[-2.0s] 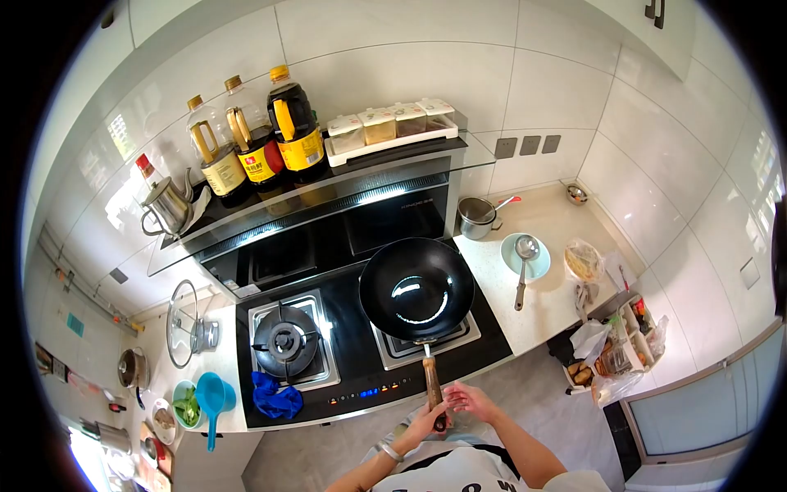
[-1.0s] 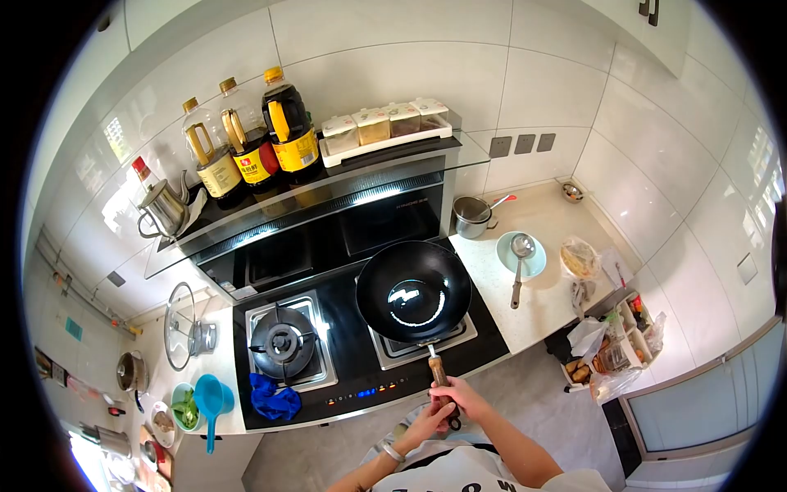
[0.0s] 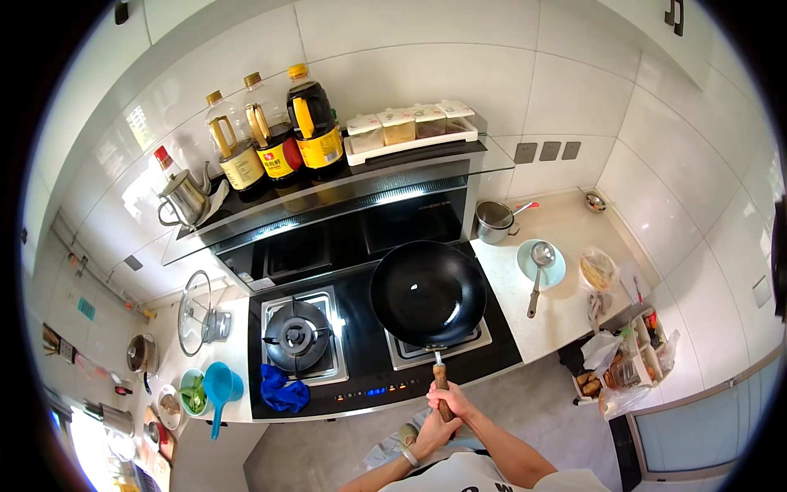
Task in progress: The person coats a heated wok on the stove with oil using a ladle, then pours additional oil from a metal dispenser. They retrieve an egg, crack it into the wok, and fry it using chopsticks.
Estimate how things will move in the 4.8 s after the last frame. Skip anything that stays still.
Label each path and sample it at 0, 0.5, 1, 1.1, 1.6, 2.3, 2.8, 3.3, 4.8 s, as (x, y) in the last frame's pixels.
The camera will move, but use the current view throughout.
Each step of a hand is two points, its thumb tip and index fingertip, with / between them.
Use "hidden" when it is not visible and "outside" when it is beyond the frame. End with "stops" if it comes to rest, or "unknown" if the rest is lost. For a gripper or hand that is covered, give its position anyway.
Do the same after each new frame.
black wok with wooden handle: (428, 295) (427, 294) (429, 295) (430, 295) (430, 296) (430, 295) (430, 295) (428, 295) (446, 286)
left hand: (460, 421)/(453, 430) (455, 419)/(453, 426) (455, 420)/(451, 426) (452, 421)/(449, 427) (447, 412)/(445, 420) (451, 420)/(451, 425) (451, 420)/(452, 425) (461, 423)/(461, 425) unknown
right hand: (429, 395)/(435, 390) (426, 392)/(431, 389) (425, 390)/(430, 391) (423, 390)/(429, 392) (441, 377)/(431, 389) (446, 389)/(432, 399) (451, 385)/(438, 396) (456, 384)/(443, 401) unknown

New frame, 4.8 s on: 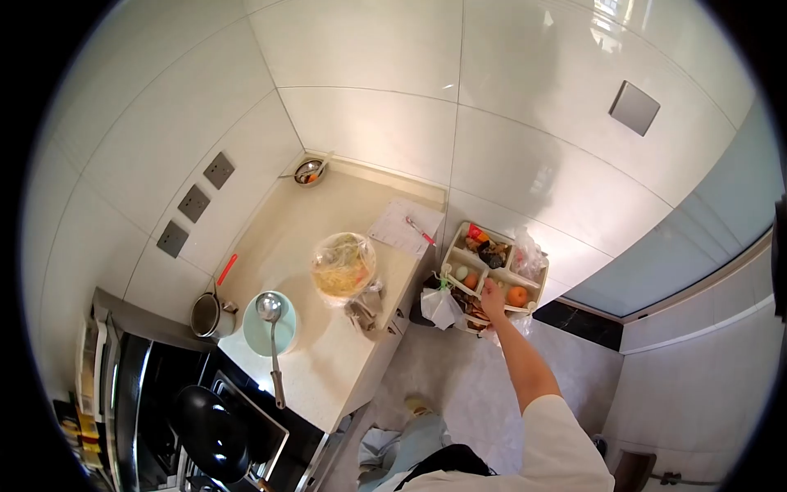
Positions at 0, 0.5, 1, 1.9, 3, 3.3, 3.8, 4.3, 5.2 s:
black wok with wooden handle: (210, 433) (210, 433) (210, 433) (208, 454) stops
brown egg: (471, 280) hidden hidden (310, 452) (294, 474) (297, 476) (302, 474) (305, 473) (310, 473)

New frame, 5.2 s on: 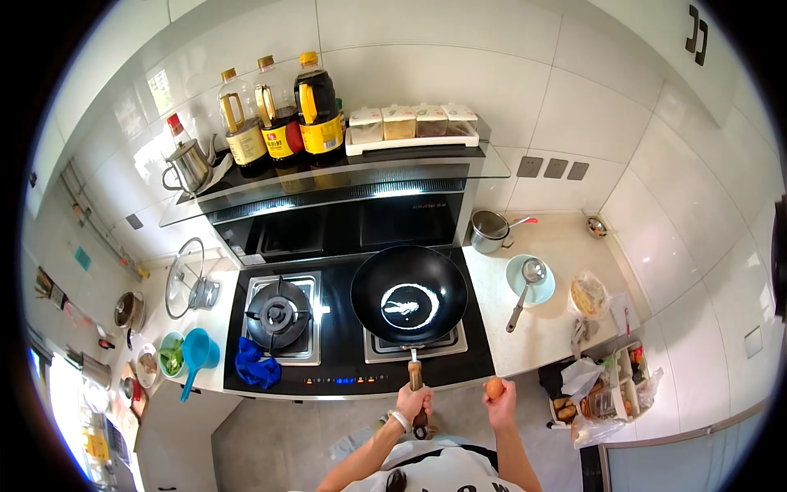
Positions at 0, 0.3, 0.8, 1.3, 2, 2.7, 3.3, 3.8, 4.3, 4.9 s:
right hand: (506, 380)/(493, 380) (513, 382)/(499, 382) (512, 380)/(499, 380) (513, 380)/(500, 379) (510, 381)/(498, 381) (495, 380)/(483, 381) (495, 384)/(482, 384) (493, 381)/(481, 383) stops

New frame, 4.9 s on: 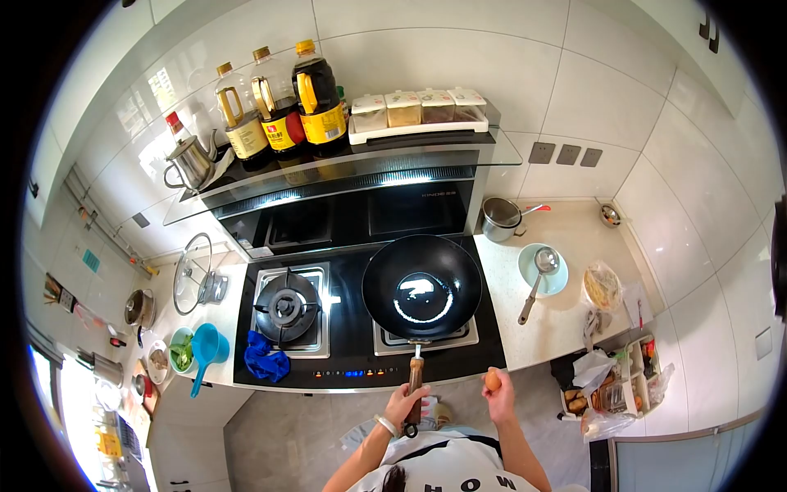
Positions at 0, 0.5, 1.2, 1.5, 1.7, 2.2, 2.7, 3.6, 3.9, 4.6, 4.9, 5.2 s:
brown egg: (492, 380) (489, 382) (490, 381) (489, 385) (488, 385) (484, 384) (481, 368) (479, 314) (486, 310) (487, 302) (479, 295) (481, 304)
left hand: (427, 388)/(424, 389) (425, 389)/(422, 391) (413, 384)/(420, 391) (396, 394)/(392, 390) (385, 394)/(380, 387) (398, 390)/(399, 387) (426, 390)/(421, 390) (428, 399)/(425, 389) (428, 399)/(426, 389) (426, 397)/(418, 384) (410, 362)/(392, 346) (418, 370)/(402, 358)
right hand: (501, 373)/(491, 371) (493, 375)/(491, 372) (496, 377)/(491, 369) (496, 381)/(491, 372) (494, 382)/(490, 372) (489, 380)/(484, 372) (483, 366)/(484, 361) (472, 318)/(486, 308) (478, 315)/(493, 307) (488, 303)/(491, 300) (487, 293)/(480, 293) (479, 305)/(491, 297)

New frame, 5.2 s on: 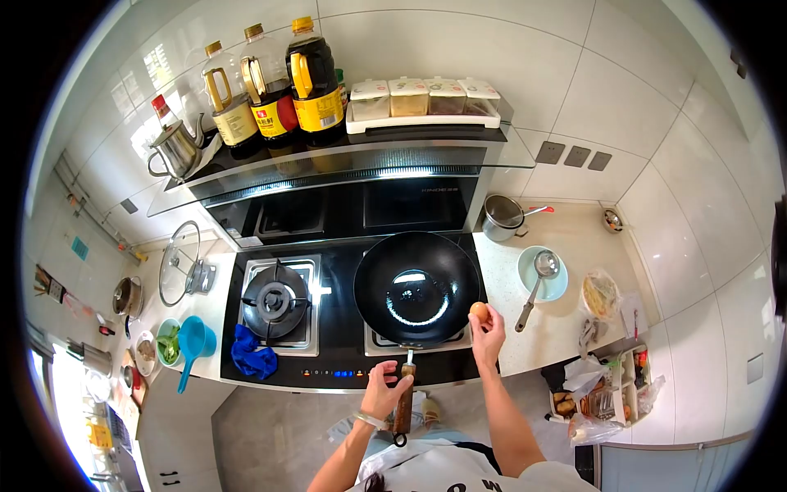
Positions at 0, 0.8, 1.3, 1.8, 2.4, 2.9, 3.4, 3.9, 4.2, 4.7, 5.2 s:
brown egg: (480, 311) (408, 279) (407, 273) (411, 271) (410, 267) (413, 251) (415, 259) (394, 272) (408, 283) (489, 408) outside
left hand: (411, 380)/(394, 365) (410, 286)/(408, 270) (412, 280)/(406, 265) (411, 282)/(407, 269) (405, 275)/(406, 261) (402, 260)/(408, 243) (401, 265)/(410, 248) (394, 282)/(392, 263) (395, 290)/(403, 278) (470, 414)/(481, 400) outside
right hand: (477, 313)/(490, 304) (421, 274)/(413, 276) (414, 279)/(405, 271) (413, 276)/(408, 266) (411, 275)/(407, 263) (427, 263)/(416, 240) (431, 275)/(419, 250) (427, 282)/(424, 261) (416, 291)/(422, 270) (484, 426)/(502, 399) outside

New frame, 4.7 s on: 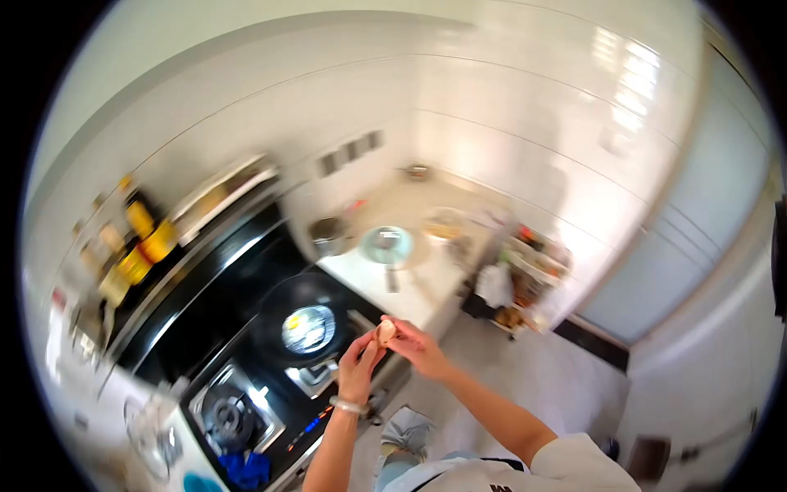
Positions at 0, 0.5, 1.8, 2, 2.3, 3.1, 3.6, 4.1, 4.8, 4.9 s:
brown egg: (385, 332) (597, 462) hidden hidden hidden hidden hidden hidden hidden hidden
steel ladle: (390, 256) (390, 256) (390, 256) (390, 256) (390, 256) (371, 266) (312, 319) (308, 326) (308, 319) (306, 326)
left hand: (375, 345)/(378, 334) (564, 437)/(561, 437) (388, 456)/(391, 450) (352, 453)/(350, 443) (338, 433)/(338, 425) (355, 387)/(364, 392) stops
right hand: (393, 345)/(388, 320) (599, 461)/(601, 456) (499, 393)/(493, 391) (454, 366)/(448, 362) (408, 296)/(404, 300) (395, 299)/(400, 301) (338, 334)/(347, 333) (329, 338)/(337, 334) stops

